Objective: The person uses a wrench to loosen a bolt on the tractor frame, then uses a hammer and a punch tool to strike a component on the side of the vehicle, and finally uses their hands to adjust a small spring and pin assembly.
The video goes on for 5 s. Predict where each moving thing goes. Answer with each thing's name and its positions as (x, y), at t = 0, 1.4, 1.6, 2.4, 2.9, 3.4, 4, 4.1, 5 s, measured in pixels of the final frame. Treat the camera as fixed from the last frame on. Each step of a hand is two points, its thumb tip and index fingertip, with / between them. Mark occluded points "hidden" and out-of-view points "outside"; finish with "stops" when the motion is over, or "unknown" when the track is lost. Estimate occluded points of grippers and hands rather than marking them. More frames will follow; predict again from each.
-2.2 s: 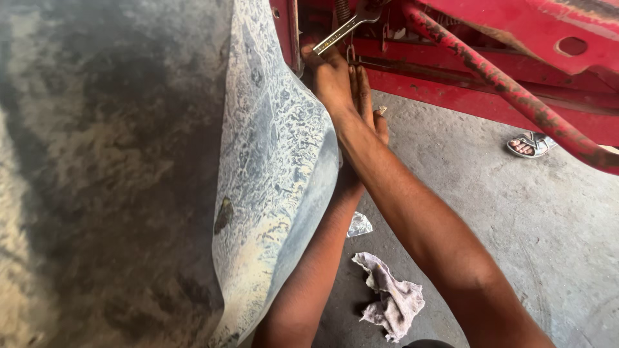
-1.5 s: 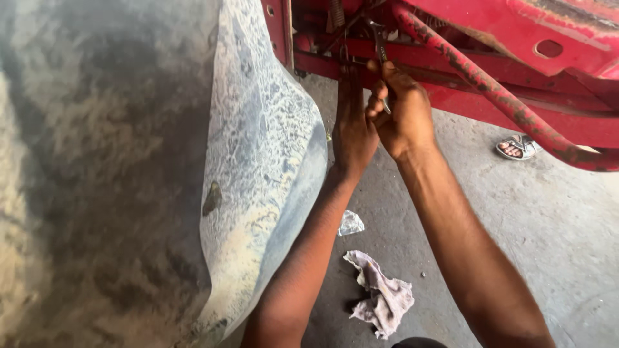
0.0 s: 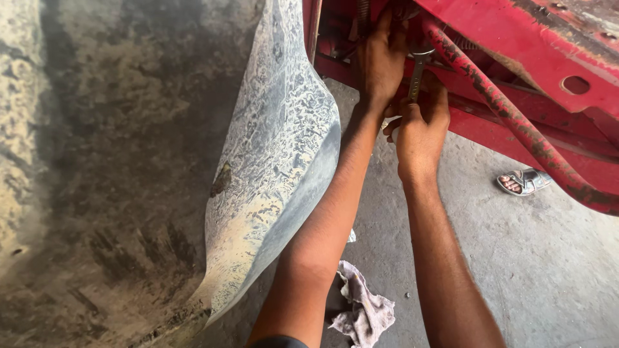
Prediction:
silver open-end wrench: (416, 79) (380, 68) (368, 55) (424, 94) hidden hidden hidden hidden hidden
left hand: (402, 23)/(397, 3) (387, 70)/(390, 71) (395, 72)/(389, 64) (364, 80)/(352, 79) (387, 69)/(398, 67) stops
right hand: (411, 103)/(418, 74) (398, 49)/(382, 48) (389, 35)/(365, 37) (420, 40)/(403, 66) (426, 30)/(414, 57) (416, 33)/(410, 57) (416, 34)/(417, 55) (414, 37)/(417, 56) (428, 45)/(425, 59)

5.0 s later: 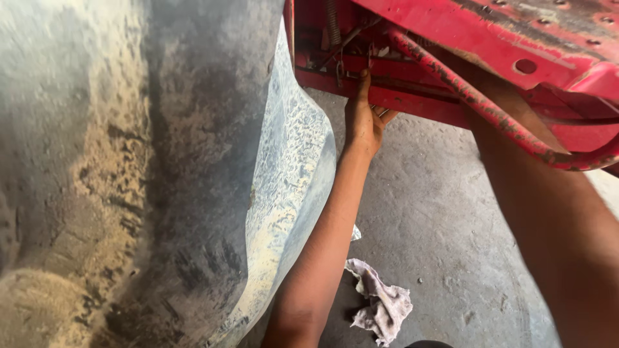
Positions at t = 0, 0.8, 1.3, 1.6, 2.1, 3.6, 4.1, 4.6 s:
silver open-end wrench: hidden (382, 82) (413, 77) (362, 73) hidden (336, 66) (368, 73) (397, 80)
left hand: (361, 74)/(374, 72) (365, 81)/(377, 77) (361, 74)/(375, 75) (368, 86)/(378, 83) (362, 74)/(376, 73) (360, 87)/(374, 84) (363, 78)/(377, 77) (363, 80)/(377, 79)
right hand: (396, 45)/(395, 57) (381, 31)/(370, 37) (404, 44)/(391, 54) (373, 48)/(360, 54) (402, 40)/(390, 50) (351, 46)/(335, 55) (401, 42)/(381, 48) (391, 49)/(376, 62)

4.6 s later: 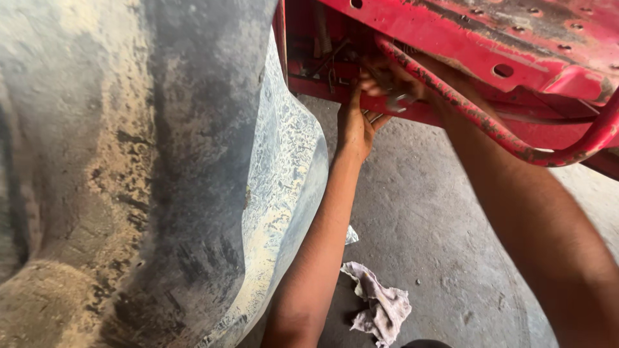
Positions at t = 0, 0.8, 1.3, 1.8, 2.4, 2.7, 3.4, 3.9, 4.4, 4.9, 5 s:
silver open-end wrench: (387, 85) (350, 76) (327, 70) (359, 79) (396, 90) (383, 83) (347, 64) (337, 77) (328, 83) (357, 92) (356, 92)
left hand: (354, 87)/(367, 85) (351, 78)/(365, 79) (355, 92)/(368, 87) (351, 82)/(365, 80) (354, 84)/(370, 83) (355, 79)/(370, 80) (353, 66)/(352, 69) (337, 74)/(340, 75) (311, 73)/(317, 64) (353, 65)/(354, 67) (350, 61)/(356, 72)
right hand: (380, 56)/(366, 69) (396, 49)/(381, 63) (347, 49)/(331, 56) (397, 49)/(383, 60) (372, 47)/(356, 52) (377, 67)/(366, 64) (360, 82)/(358, 82) (366, 85)/(373, 83) (352, 98)/(350, 58) (360, 79)/(365, 45) (361, 77)/(362, 46)

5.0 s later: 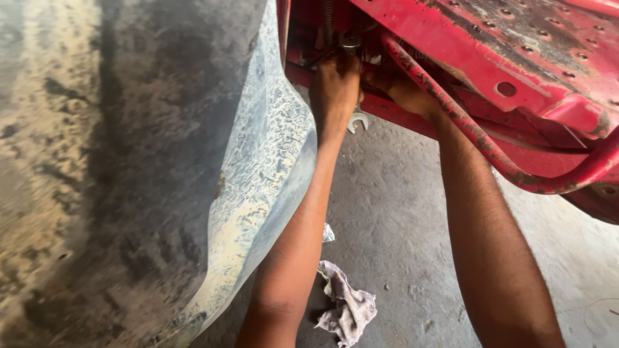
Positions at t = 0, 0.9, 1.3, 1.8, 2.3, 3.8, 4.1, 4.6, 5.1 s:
silver open-end wrench: (355, 89) (334, 63) (332, 62) (413, 93) (379, 80) (349, 75) (385, 89) (342, 86) (364, 87)
left hand: (353, 56)/(358, 69) (338, 62)/(334, 57) (333, 70)/(327, 58) (333, 75)/(327, 60) (335, 77)/(331, 67) (344, 90)/(327, 67) (336, 78)/(330, 68) stops
right hand: (363, 74)/(368, 42) (343, 55)/(323, 59) (344, 60)/(331, 58) (412, 43)/(397, 49) (382, 52)/(369, 61) (363, 47)/(346, 51) (378, 48)/(365, 54) (341, 67)/(332, 71) (370, 50)/(355, 60)

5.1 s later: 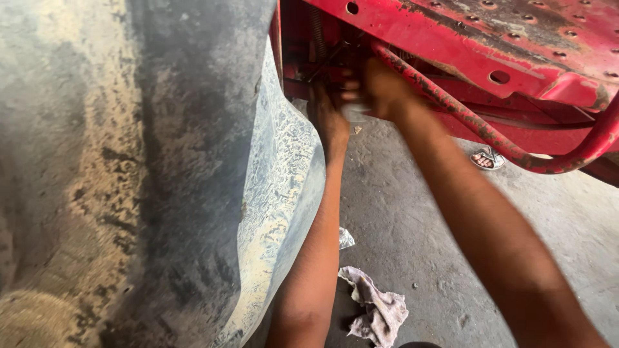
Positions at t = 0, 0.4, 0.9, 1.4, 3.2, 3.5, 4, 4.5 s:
silver open-end wrench: (364, 92) (352, 94) (310, 65) (332, 80) (338, 139) (377, 264) (378, 235) (515, 285)
dirty pale pink rag: (376, 308) (376, 308) (376, 308) (376, 308) (376, 308) (376, 308) (363, 269) outside
left hand: (335, 88)/(330, 79) (335, 89)/(330, 82) (336, 94)/(331, 84) (337, 94)/(330, 79) (321, 122)/(317, 121) (329, 141)/(322, 126) (360, 242)/(355, 248) (425, 262)/(418, 271)
right hand: (365, 56)/(351, 68) (360, 67)/(343, 78) (335, 59)/(318, 48) (339, 63)/(333, 64) (342, 122)/(334, 129) (371, 269)/(381, 269) (374, 250)/(369, 256) (524, 326)/(473, 310)

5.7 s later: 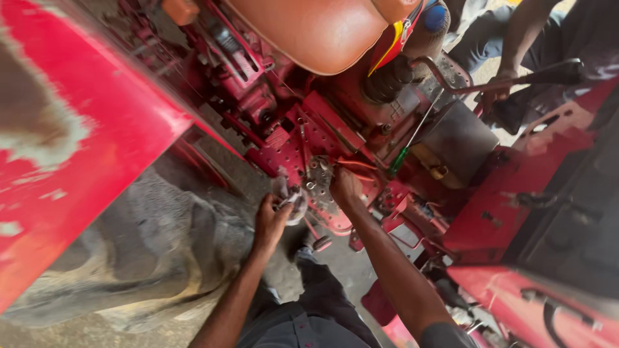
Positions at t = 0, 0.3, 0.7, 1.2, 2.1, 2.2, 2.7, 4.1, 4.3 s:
silver open-end wrench: hidden hidden (320, 182) (334, 221) (368, 240) (377, 246) hidden outside outside
dirty pale pink rag: (289, 200) (306, 206) (313, 209) (334, 225) (370, 226) (385, 259) outside hidden hidden
red-shafted ring spanner: (305, 151) (303, 150) (308, 162) (327, 176) (370, 169) (381, 200) (398, 303) outside outside
red-handled pliers: (354, 168) (347, 166) (336, 197) (408, 140) (400, 231) (378, 282) outside outside outside
long green-handled screwdriver: (408, 145) (408, 145) (408, 145) (416, 135) (392, 206) (374, 257) outside outside outside
hammer with yellow-collared handle: hidden hidden (450, 339) (450, 339) (450, 339) (450, 339) (450, 339) outside outside
slim steel punch: hidden hidden (462, 334) (462, 334) (462, 334) (462, 334) (462, 334) outside outside
left hand: (288, 205)/(282, 201) (307, 176)/(295, 179) (315, 187)/(308, 183) (336, 202)/(336, 205) (372, 202)/(380, 195) (372, 245)/(391, 232) outside outside outside
right hand: (336, 179)/(336, 169) (343, 175)/(342, 165) (333, 194)/(331, 193) (407, 144)/(406, 144) (396, 226)/(400, 219) (368, 295)/(369, 288) outside outside outside

